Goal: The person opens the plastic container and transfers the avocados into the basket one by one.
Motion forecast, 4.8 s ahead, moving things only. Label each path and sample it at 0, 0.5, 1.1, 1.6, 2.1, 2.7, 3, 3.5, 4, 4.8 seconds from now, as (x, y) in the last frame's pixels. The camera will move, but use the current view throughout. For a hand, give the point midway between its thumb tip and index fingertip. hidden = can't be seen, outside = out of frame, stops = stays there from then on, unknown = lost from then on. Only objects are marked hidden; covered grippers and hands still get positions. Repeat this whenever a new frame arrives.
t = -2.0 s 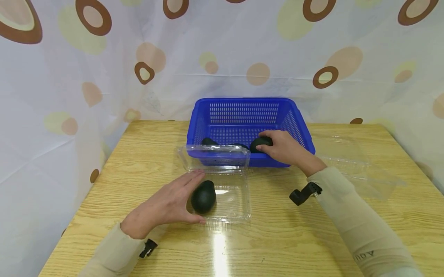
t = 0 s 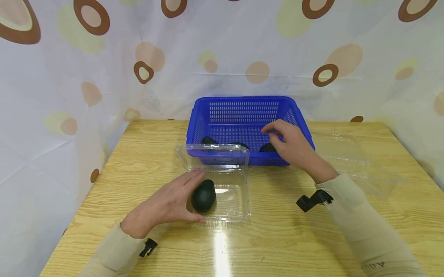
right hand: (270, 134) (266, 139) (258, 151) (249, 163) (234, 177) (216, 191) (213, 193) (212, 196) stops

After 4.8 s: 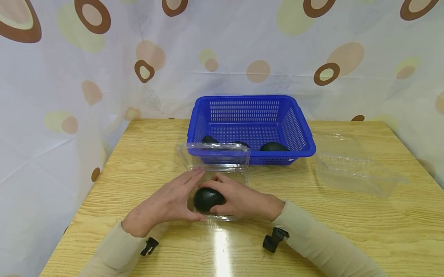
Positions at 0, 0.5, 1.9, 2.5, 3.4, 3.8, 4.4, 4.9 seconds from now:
dark green avocado: (210, 199) (212, 198) (233, 186) (251, 183) (276, 160) (277, 144) (269, 136) (260, 135)
right hand: (211, 197) (212, 195) (234, 183) (251, 180) (273, 155) (274, 138) (265, 130) (256, 133)

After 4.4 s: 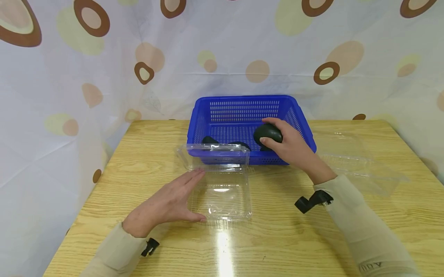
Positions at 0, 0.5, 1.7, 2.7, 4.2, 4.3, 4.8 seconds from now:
dark green avocado: (268, 136) (260, 136) (253, 141) stops
right hand: (264, 130) (256, 133) (255, 138) (263, 143) (236, 195) (235, 195) (231, 194)

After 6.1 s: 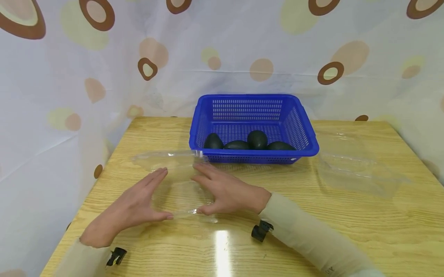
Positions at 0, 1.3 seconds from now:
clear plastic clamshell container: (178, 185) (165, 178)
right hand: (201, 191) (186, 184)

